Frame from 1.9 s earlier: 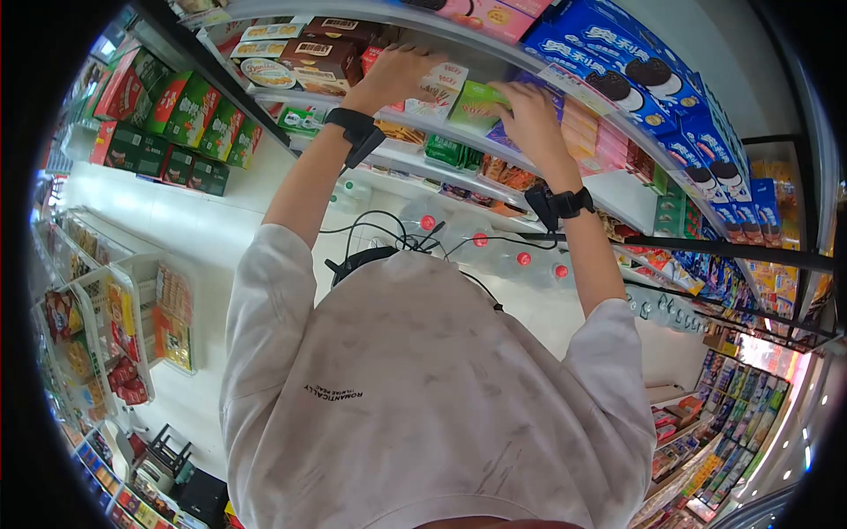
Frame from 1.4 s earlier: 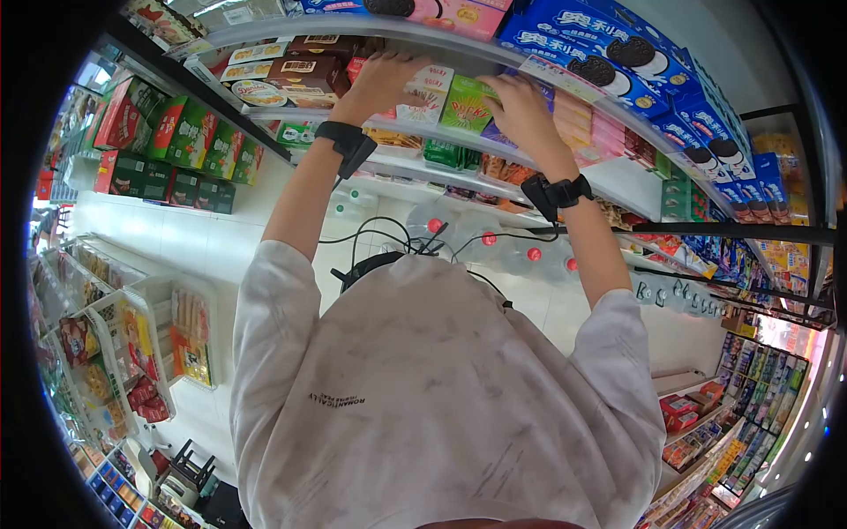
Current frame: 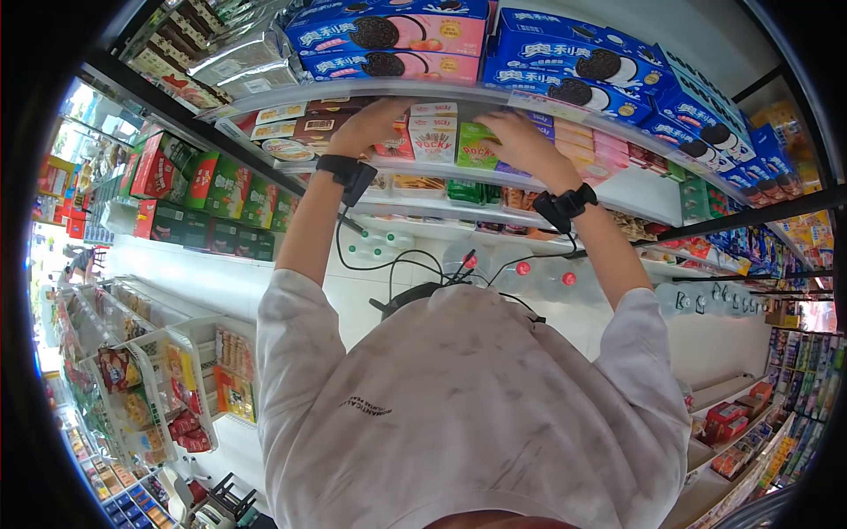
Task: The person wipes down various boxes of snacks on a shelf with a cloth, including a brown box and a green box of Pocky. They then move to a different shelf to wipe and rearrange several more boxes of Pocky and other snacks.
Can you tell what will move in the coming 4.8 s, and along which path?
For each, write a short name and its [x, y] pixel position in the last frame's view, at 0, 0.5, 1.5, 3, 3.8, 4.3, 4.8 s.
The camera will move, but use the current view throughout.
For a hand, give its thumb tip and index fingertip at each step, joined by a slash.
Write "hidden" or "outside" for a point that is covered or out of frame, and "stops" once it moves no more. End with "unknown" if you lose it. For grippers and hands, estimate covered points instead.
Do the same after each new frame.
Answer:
left hand: [397, 139]/[416, 102] [395, 135]/[421, 100] [402, 142]/[411, 102] [325, 154]/[313, 123] [339, 142]/[335, 118] [343, 142]/[338, 118] [352, 141]/[337, 114]
right hand: [485, 143]/[476, 122] [484, 150]/[476, 130] [471, 145]/[469, 111] [424, 138]/[422, 101] [420, 138]/[418, 105] [413, 135]/[414, 105] [434, 156]/[433, 116]

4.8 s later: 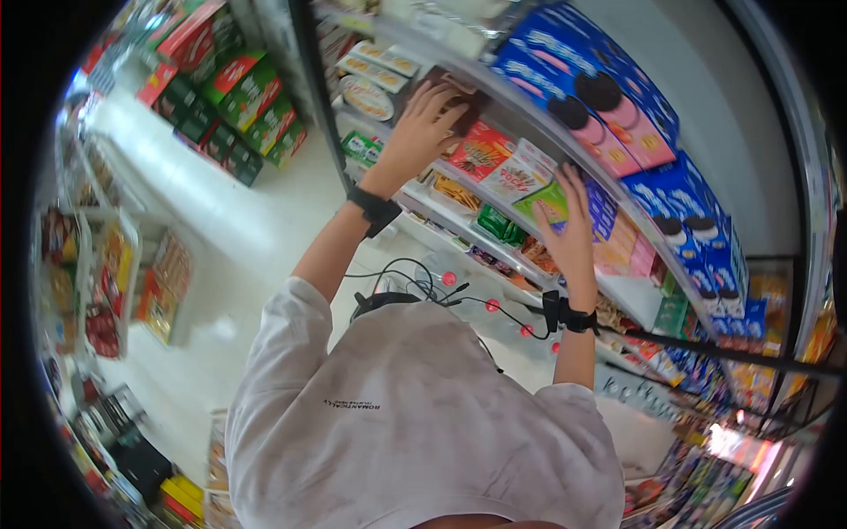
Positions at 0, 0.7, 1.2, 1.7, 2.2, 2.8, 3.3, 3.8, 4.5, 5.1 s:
left hand: [459, 139]/[467, 106] [538, 202]/[568, 175] [525, 179]/[557, 163] [527, 181]/[556, 168] [528, 187]/[557, 166] [580, 234]/[589, 209] [598, 251]/[629, 212] [594, 240]/[627, 210] [595, 251]/[631, 218] [635, 268]/[648, 233]
right hand: [537, 206]/[558, 172] [607, 337]/[625, 325] [610, 350]/[626, 340] [607, 351]/[620, 341] [603, 350]/[614, 339] [603, 350]/[615, 339] [606, 361]/[619, 351] [606, 373]/[618, 365] [604, 372]/[616, 364] [605, 359]/[616, 350]

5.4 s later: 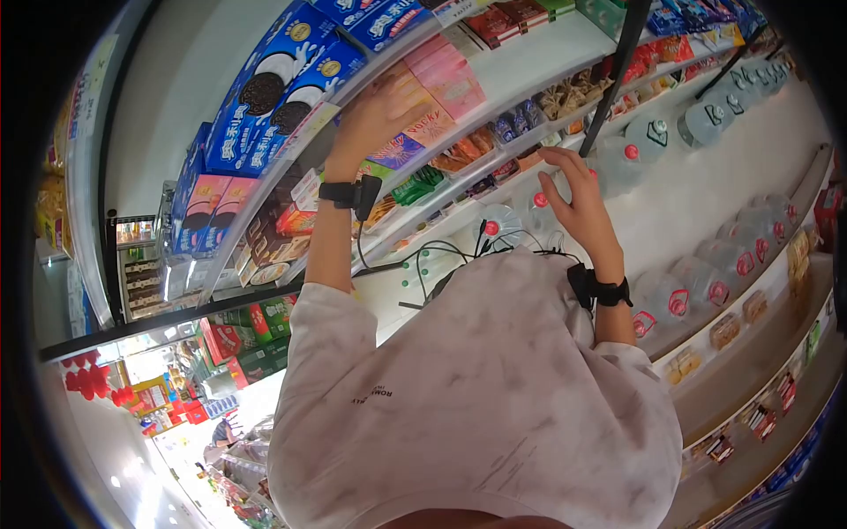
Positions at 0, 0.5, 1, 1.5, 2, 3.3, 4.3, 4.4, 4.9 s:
left hand: [426, 111]/[397, 71] [417, 97]/[401, 72] [419, 85]/[404, 63] [435, 86]/[414, 57] [463, 80]/[441, 24] [471, 84]/[452, 22] [482, 94]/[446, 25] [486, 96]/[450, 28] [420, 169]/[358, 128]
right hand: [545, 178]/[545, 155] [555, 177]/[556, 153] [573, 171]/[575, 149] [596, 157]/[596, 137] [617, 150]/[614, 129] [613, 147]/[613, 130] [571, 134]/[565, 120] [547, 105]/[534, 96] [464, 39]/[451, 40]

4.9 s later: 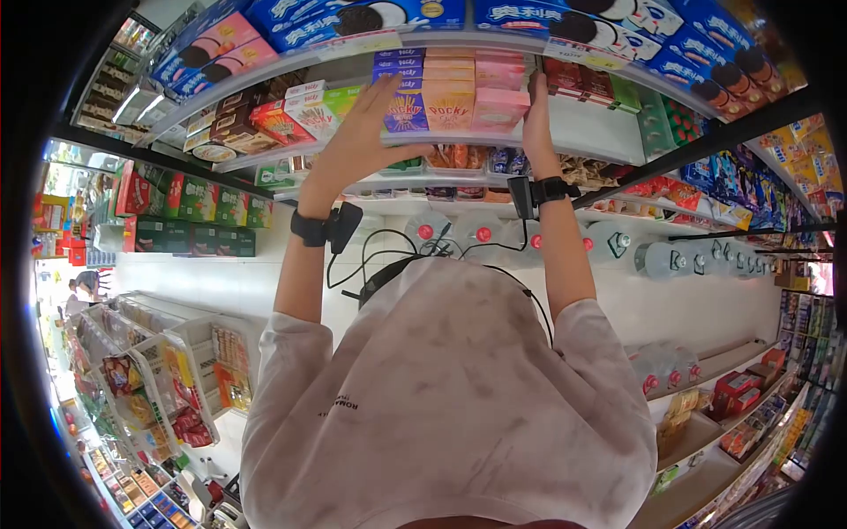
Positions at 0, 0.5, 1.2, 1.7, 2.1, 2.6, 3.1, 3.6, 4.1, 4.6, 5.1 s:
left hand: [426, 149]/[402, 75] [451, 147]/[444, 96] [509, 116]/[485, 50] [534, 85]/[528, 42] [532, 95]/[522, 54] [520, 119]/[510, 65] [507, 109]/[514, 74] [505, 108]/[512, 74] [507, 108]/[511, 72] [496, 103]/[510, 68] [492, 99]/[510, 70]
right hand: [544, 73]/[527, 64] [552, 48]/[543, 38] [515, 53]/[514, 37] [511, 55]/[508, 43] [524, 56]/[517, 44] [536, 62]/[524, 55] [535, 63]/[507, 56] [534, 69]/[504, 61] [536, 70]/[505, 57] [533, 65]/[508, 62] [528, 65]/[502, 62]

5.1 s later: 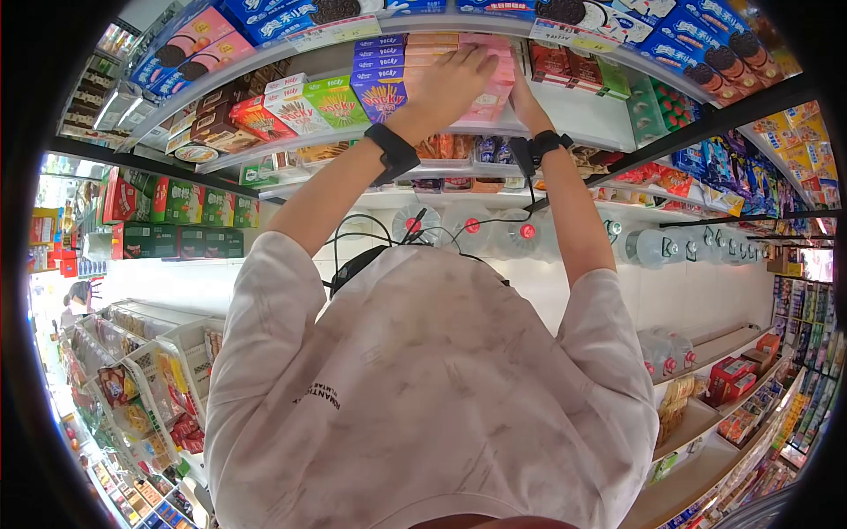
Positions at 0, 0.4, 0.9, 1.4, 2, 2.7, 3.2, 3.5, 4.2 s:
left hand: [477, 85]/[495, 56] [479, 90]/[495, 56] [479, 106]/[495, 59] [452, 68]/[441, 46] [448, 67]/[445, 47] [429, 162]/[434, 152] [314, 171]/[325, 157] [292, 188]/[299, 176] [493, 237]/[509, 237]

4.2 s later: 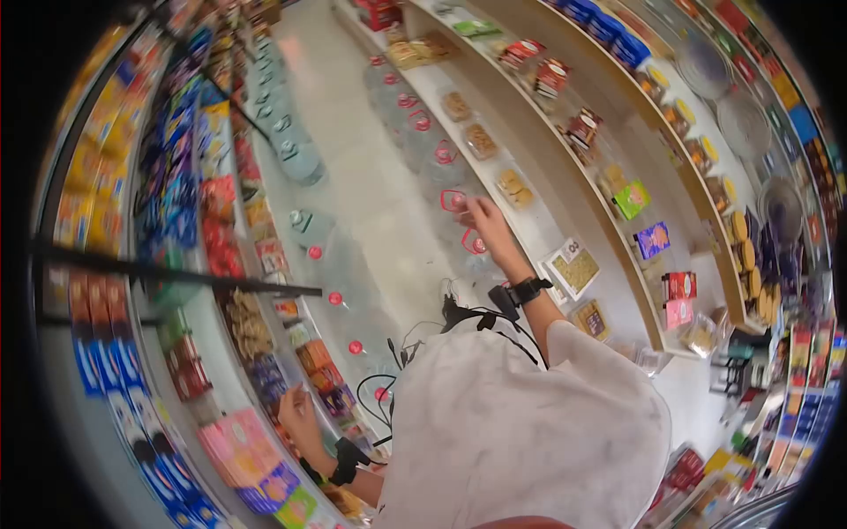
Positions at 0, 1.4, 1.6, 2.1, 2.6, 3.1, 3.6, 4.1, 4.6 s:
green Pocky box: [631, 200] [258, 210] [251, 324] [320, 469] outside outside outside outside outside
left hand: [306, 398]/[299, 386] [255, 310]/[268, 313] [281, 361]/[295, 359] [357, 452]/[336, 462] [350, 528]/[342, 528] outside outside stops
right hand: [470, 198]/[459, 206] [334, 211]/[312, 196] [317, 312]/[285, 310] [336, 433]/[289, 445] [334, 493]/[319, 499] [317, 527]/outside outside outside outside

